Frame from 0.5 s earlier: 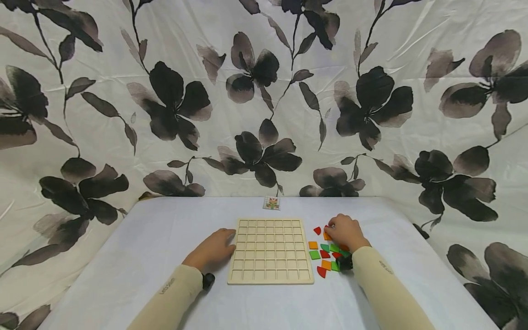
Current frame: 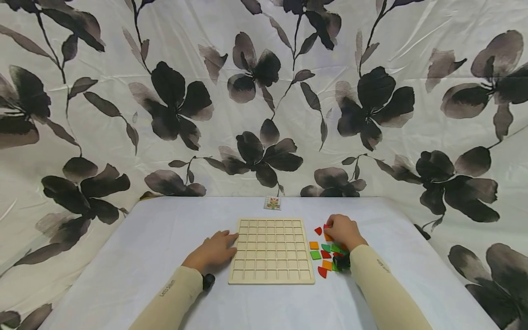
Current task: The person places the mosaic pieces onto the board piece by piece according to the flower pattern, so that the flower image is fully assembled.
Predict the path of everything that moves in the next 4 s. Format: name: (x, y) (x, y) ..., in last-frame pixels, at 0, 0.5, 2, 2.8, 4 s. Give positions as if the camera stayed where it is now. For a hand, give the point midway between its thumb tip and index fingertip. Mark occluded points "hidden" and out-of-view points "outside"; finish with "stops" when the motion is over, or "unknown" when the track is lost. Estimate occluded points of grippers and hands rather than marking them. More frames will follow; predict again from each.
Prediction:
red quarter-circle tile: (326, 227) (320, 223) (280, 228) stops
right hand: (317, 229) (311, 224) (272, 225) (272, 226) (307, 229)

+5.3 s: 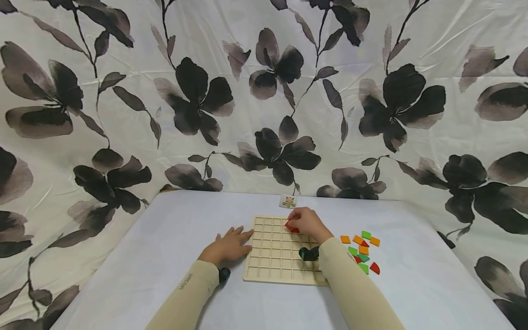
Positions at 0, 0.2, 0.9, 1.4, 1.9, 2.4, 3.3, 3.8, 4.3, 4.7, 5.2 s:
red quarter-circle tile: (289, 224) (285, 223) (277, 227) stops
right hand: (280, 221) (277, 220) (267, 222) (267, 225) (270, 226) (305, 221) (354, 242) (358, 246) (359, 248) (360, 248) (351, 241)

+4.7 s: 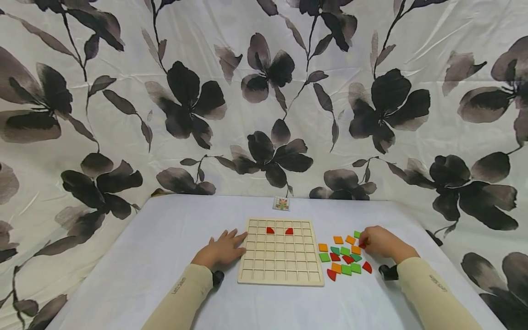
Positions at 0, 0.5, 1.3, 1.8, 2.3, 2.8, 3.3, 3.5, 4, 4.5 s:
red triangle tile: (364, 244) (357, 237) (310, 226) (293, 228) (282, 228) stops
right hand: (353, 248) (343, 241) (300, 229) (283, 230) (274, 231) (271, 232) (269, 232) (271, 232) (270, 229) (276, 222)

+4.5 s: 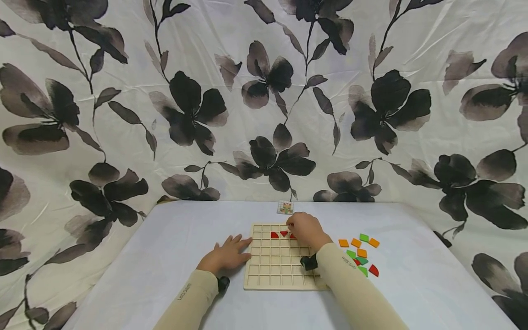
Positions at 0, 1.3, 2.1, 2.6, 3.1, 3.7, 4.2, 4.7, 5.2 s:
orange square tile: (343, 243) (343, 242) (328, 236) (312, 234) (295, 235) (286, 242) stops
right hand: (280, 226) (332, 243) (318, 236) (301, 232) (286, 233) (277, 242) (276, 241) (275, 241) (278, 239)

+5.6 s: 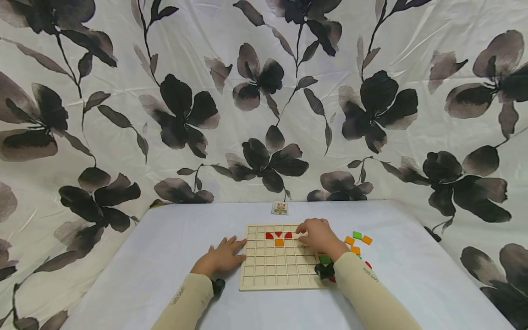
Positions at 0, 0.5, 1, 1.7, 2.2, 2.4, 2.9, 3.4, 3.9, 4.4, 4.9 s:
orange square tile: (350, 240) (350, 240) (350, 240) (347, 239) (330, 235) (322, 235) (302, 236) (291, 241) stops
right hand: (289, 235) (320, 234) (338, 239) (337, 240) (320, 235) (311, 234) (292, 235) (281, 239) (280, 241) (280, 242) (299, 234)

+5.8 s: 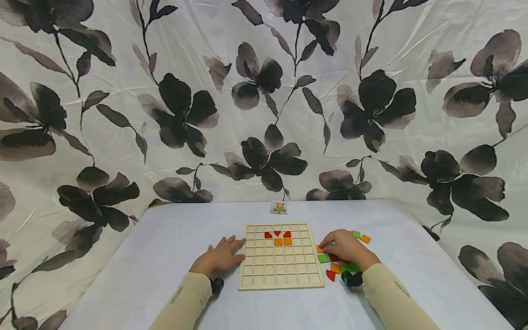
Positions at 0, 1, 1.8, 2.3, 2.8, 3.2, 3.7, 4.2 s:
orange square tile: (321, 248) (316, 241) (282, 237) (271, 242) stops
right hand: (313, 247) (307, 242) (274, 237) (263, 240) (260, 243) (263, 241) (291, 238) (328, 240)

